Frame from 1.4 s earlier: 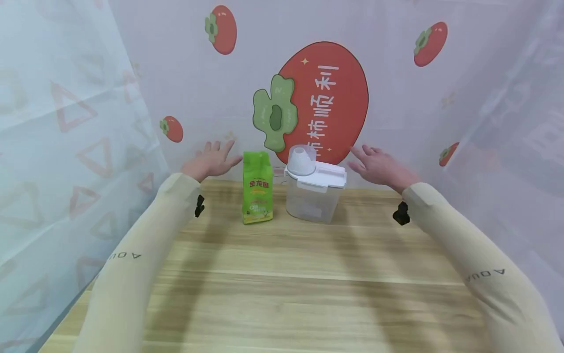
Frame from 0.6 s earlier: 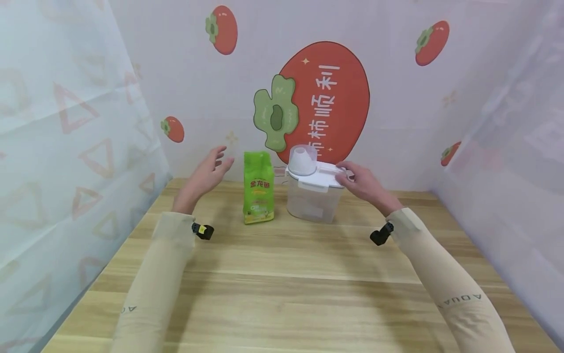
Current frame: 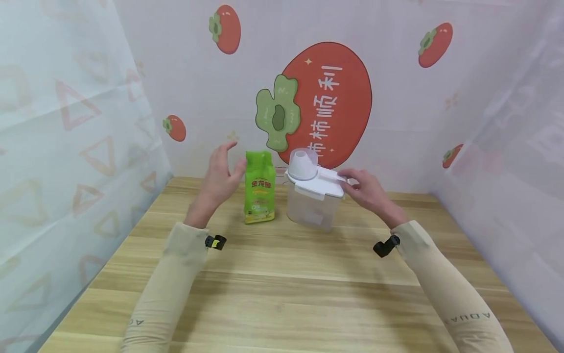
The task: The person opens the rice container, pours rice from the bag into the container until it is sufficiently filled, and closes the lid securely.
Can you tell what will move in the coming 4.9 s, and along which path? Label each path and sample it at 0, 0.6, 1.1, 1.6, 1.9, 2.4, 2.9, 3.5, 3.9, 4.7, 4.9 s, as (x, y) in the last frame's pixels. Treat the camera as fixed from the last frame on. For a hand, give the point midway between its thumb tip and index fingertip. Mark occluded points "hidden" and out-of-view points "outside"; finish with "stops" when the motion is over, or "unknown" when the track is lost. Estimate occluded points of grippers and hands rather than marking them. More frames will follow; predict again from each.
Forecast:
clear plastic rice container: (312, 207) (311, 220) (310, 231) (306, 239) stops
white lid with measuring cup: (316, 178) (314, 191) (313, 201) (311, 207) stops
left hand: (241, 151) (263, 175) (286, 207) (285, 216) (285, 216) (287, 219) (287, 219) (287, 215) stops
right hand: (340, 181) (342, 193) (341, 204) (337, 212) (335, 211) (332, 209) stops

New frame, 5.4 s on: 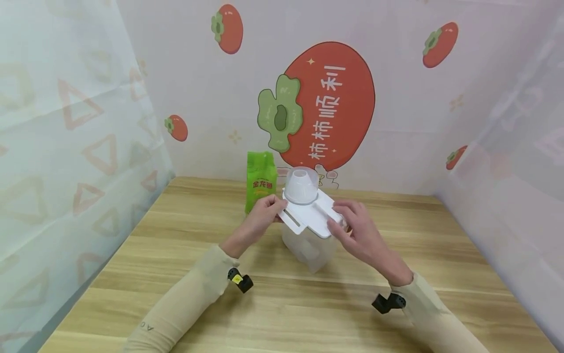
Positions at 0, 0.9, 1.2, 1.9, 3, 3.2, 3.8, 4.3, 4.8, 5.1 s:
clear plastic rice container: (310, 245) (306, 247) (305, 247) (306, 248) (305, 249) (305, 249) (304, 251) stops
left hand: (285, 207) (284, 194) (283, 195) (299, 208) (316, 220) (316, 220) (316, 221) (316, 222) (318, 224) (320, 225)
right hand: (330, 219) (324, 234) (330, 235) (333, 243) (327, 242) (327, 241) (327, 243) (329, 240) (328, 243) (326, 247)

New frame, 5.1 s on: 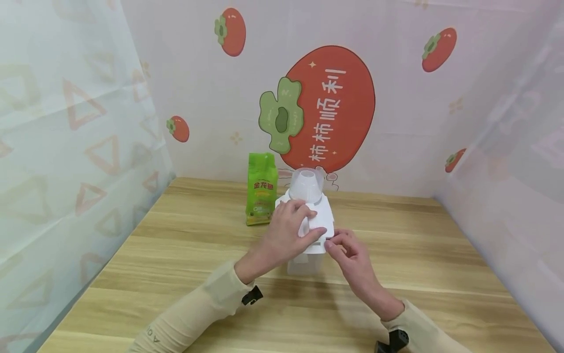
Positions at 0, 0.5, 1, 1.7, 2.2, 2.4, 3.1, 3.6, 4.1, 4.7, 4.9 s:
left hand: (320, 225) (318, 225) (314, 225) (310, 225) (306, 221) (305, 220) (306, 220) (307, 219) (308, 220) (304, 216) (299, 213)
right hand: (326, 247) (329, 249) (337, 221) (342, 214) (341, 218) (340, 218) (342, 218) (342, 219) (342, 220) (342, 224) (342, 228)

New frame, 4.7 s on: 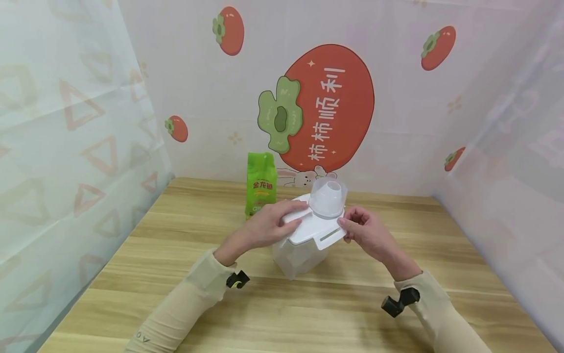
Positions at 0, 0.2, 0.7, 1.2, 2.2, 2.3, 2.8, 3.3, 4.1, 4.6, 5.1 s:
left hand: (304, 216) (298, 213) (289, 209) (289, 210) (290, 211) (290, 212) (289, 210) (274, 201) (272, 219) (281, 234) (282, 235)
right hand: (342, 223) (342, 227) (345, 213) (340, 215) (340, 216) (340, 216) (342, 214) (341, 213) (335, 189) (321, 200) (318, 204)

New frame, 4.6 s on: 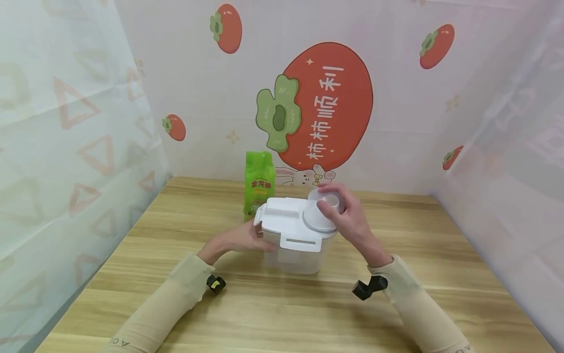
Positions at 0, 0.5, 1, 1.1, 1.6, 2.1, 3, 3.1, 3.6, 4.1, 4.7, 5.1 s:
white lid with measuring cup: (301, 217) (302, 217) (311, 206) (317, 203) (342, 192) (355, 192) (374, 215) (375, 216) (375, 219) stops
left hand: (279, 233) (281, 234) (277, 230) (277, 231) (277, 232) (277, 232) (277, 231) (277, 231) (277, 232) (277, 232) (276, 230) (263, 223)
right hand: (319, 199) (316, 204) (336, 191) (342, 187) (364, 175) (373, 179) (390, 201) (390, 202) (388, 210) (376, 207) (346, 215) (337, 222)

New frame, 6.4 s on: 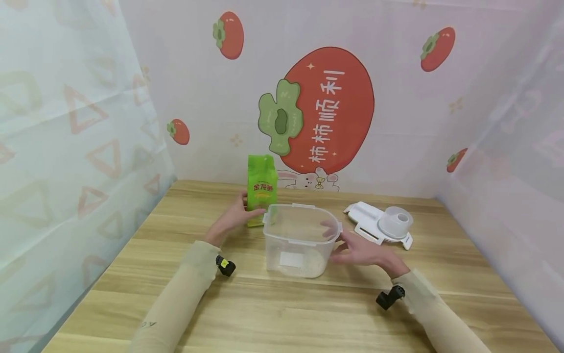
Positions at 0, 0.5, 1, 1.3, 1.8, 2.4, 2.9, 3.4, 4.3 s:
left hand: (258, 202) (266, 205) (266, 208) (267, 211) (268, 211) (269, 213) (264, 214) (261, 210) (252, 204)

